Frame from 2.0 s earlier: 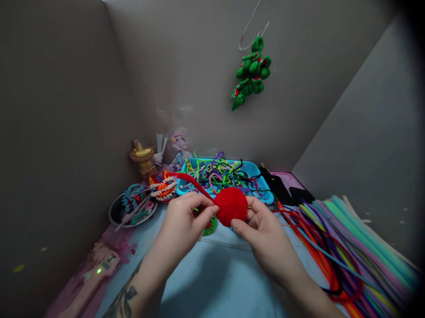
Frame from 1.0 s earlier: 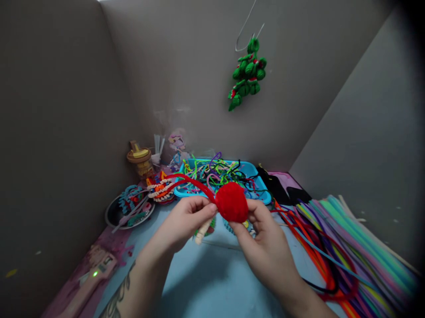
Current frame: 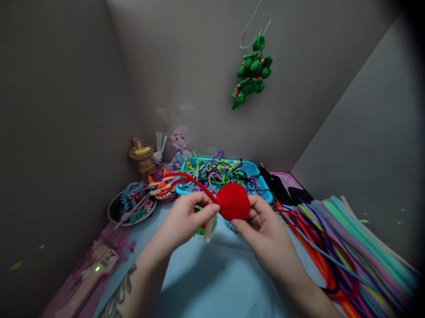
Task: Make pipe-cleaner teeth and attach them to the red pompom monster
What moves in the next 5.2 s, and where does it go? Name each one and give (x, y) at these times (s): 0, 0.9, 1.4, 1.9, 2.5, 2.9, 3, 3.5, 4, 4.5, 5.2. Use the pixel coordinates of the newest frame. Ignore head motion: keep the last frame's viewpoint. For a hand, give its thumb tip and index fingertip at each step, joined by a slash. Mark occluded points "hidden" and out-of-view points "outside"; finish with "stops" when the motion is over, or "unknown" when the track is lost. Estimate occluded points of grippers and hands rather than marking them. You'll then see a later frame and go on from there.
white pipe-cleaner teeth strip: (209, 227) hidden hidden hidden hidden hidden hidden hidden hidden (218, 215) (222, 221)
left hand: (219, 206)/(213, 216) (216, 207)/(214, 213) (217, 208)/(219, 213) (214, 208)/(218, 215) (212, 208)/(215, 218) (211, 206)/(216, 219) (212, 207)/(216, 219) (212, 210)/(214, 219) (211, 206)/(216, 216) (213, 201)/(218, 204) (221, 206)/(218, 213)

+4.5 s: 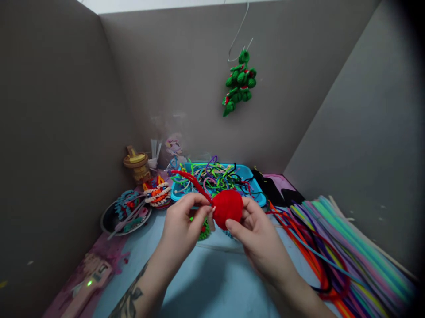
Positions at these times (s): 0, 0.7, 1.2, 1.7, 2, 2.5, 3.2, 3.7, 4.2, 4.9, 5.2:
red pompom with pipe-cleaner tails: (228, 208) (229, 207) (219, 214) (225, 206) (225, 207) (226, 210) (229, 206) (232, 207) (231, 206) (231, 203) (228, 202)
white pipe-cleaner teeth strip: (211, 221) (215, 226) (203, 234) (209, 226) (210, 227) (208, 228) (214, 231) (216, 231) (217, 232) (216, 195) (218, 193)
left hand: (206, 207)/(210, 209) (214, 211)/(211, 219) (205, 217)/(206, 223) (212, 211)/(213, 198) (214, 212)/(216, 201) (212, 213)/(212, 204) (217, 219)/(217, 216) (218, 219)/(218, 218) (217, 214)/(217, 211) (211, 200)/(208, 197) (213, 199)/(207, 203)
right hand: (224, 219)/(228, 203) (226, 220)/(230, 206) (216, 227)/(219, 214) (222, 222)/(227, 207) (223, 222)/(226, 206) (220, 230)/(225, 207) (219, 220)/(227, 203) (221, 219)/(230, 206) (224, 214)/(230, 201) (234, 210)/(236, 195) (234, 210)/(234, 195)

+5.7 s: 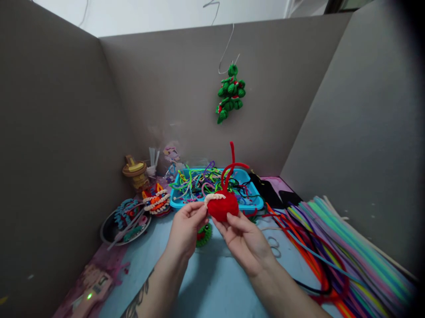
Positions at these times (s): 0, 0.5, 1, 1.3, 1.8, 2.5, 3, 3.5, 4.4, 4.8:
red pompom with pipe-cleaner tails: (223, 206) (219, 206) (208, 208) (217, 216) (216, 213) (215, 221) stops
white pipe-cleaner teeth strip: (213, 196) (211, 196) (205, 192) (214, 201) (215, 202) (217, 205) (217, 205) stops
left hand: (211, 207)/(206, 207) (205, 204)/(202, 202) (197, 198)/(199, 198) (204, 203)/(207, 202) (208, 204)/(200, 203) (212, 207)/(204, 205) (210, 206)/(203, 204) (211, 207)/(206, 206) (204, 207)/(209, 204) (205, 206)/(210, 205)
right hand: (226, 214)/(230, 203) (223, 216)/(225, 202) (228, 209)/(230, 203) (233, 206)/(231, 200) (234, 208)/(232, 209) (234, 216)/(222, 218) (233, 217)/(222, 219) (234, 219)/(217, 217) (230, 216)/(221, 216) (231, 218)/(220, 219)

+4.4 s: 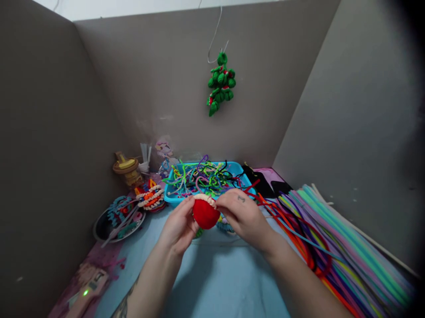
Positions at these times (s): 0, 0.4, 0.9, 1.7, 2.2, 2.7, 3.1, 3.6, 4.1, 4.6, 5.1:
red pompom with pipe-cleaner tails: (206, 213) (206, 214) (205, 215) (207, 218) (207, 217) (208, 218) (208, 217) (205, 205) (212, 201) (212, 207) (209, 210)
white pipe-cleaner teeth strip: (205, 197) (205, 198) (205, 198) (211, 201) (211, 201) (211, 202) (211, 200) (206, 196) (211, 203) (208, 200) (205, 197)
left hand: (196, 200)/(201, 197) (197, 199)/(202, 198) (198, 198)/(201, 197) (203, 200)/(199, 199) (203, 199)/(199, 198) (206, 201)/(202, 200) (205, 200)/(200, 199) (202, 199)/(197, 199) (212, 209)/(206, 203) (212, 206)/(207, 205) (198, 200)/(200, 196)
right hand: (221, 208)/(212, 207) (222, 209)/(211, 211) (220, 209)/(213, 210) (227, 208)/(220, 216) (225, 208)/(220, 216) (225, 209)/(221, 218) (225, 209)/(220, 216) (221, 207)/(210, 202) (219, 206)/(213, 207) (217, 208)/(209, 209) (232, 199)/(223, 198)

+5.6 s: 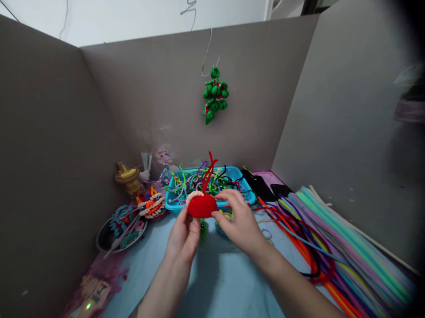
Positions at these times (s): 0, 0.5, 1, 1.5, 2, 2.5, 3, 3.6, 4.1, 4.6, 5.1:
white pipe-cleaner teeth strip: (193, 194) (196, 193) (193, 196) (191, 194) (193, 197) (190, 199) (187, 203) (204, 217) (198, 199) (190, 194) (196, 195)
left hand: (189, 205)/(192, 193) (193, 206)/(195, 194) (189, 204)/(192, 190) (188, 203)/(188, 193) (192, 206)/(192, 197) (187, 206)/(190, 197) (189, 206)/(189, 198) (193, 211)/(188, 211) (196, 207)/(195, 198) (189, 206)/(188, 190) (193, 208)/(194, 193)
right hand: (216, 211)/(214, 200) (220, 213)/(214, 200) (221, 215)/(211, 204) (215, 217)/(207, 207) (214, 216)/(207, 210) (215, 216)/(208, 212) (220, 209)/(215, 206) (219, 213)/(217, 216) (221, 207)/(216, 199) (221, 218)/(211, 206) (221, 216)/(212, 204)

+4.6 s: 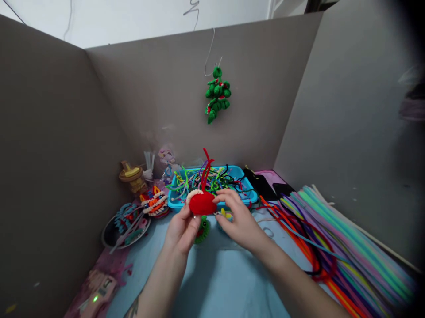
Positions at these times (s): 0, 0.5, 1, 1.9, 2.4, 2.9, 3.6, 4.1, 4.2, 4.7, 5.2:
red pompom with pipe-cleaner tails: (203, 203) (208, 205) (207, 206) (207, 208) (207, 210) (200, 206) (208, 207) (210, 204) (210, 204) (212, 222) (210, 216)
white pipe-cleaner teeth strip: (193, 193) (199, 193) (198, 194) (200, 194) (202, 195) (197, 194) (213, 211) stops
left hand: (192, 204)/(191, 189) (196, 206)/(197, 191) (197, 203)/(197, 190) (199, 207)/(202, 197) (203, 209)/(204, 204) (189, 199)/(186, 200) (217, 220)/(214, 213) (215, 218)/(216, 215) (215, 217)/(216, 215) (214, 213)/(214, 210) (218, 215)/(216, 212)
right hand: (224, 216)/(214, 204) (223, 214)/(215, 202) (223, 216)/(213, 204) (218, 218)/(211, 208) (214, 220)/(208, 208) (217, 214)/(213, 207) (217, 211)/(216, 215) stops

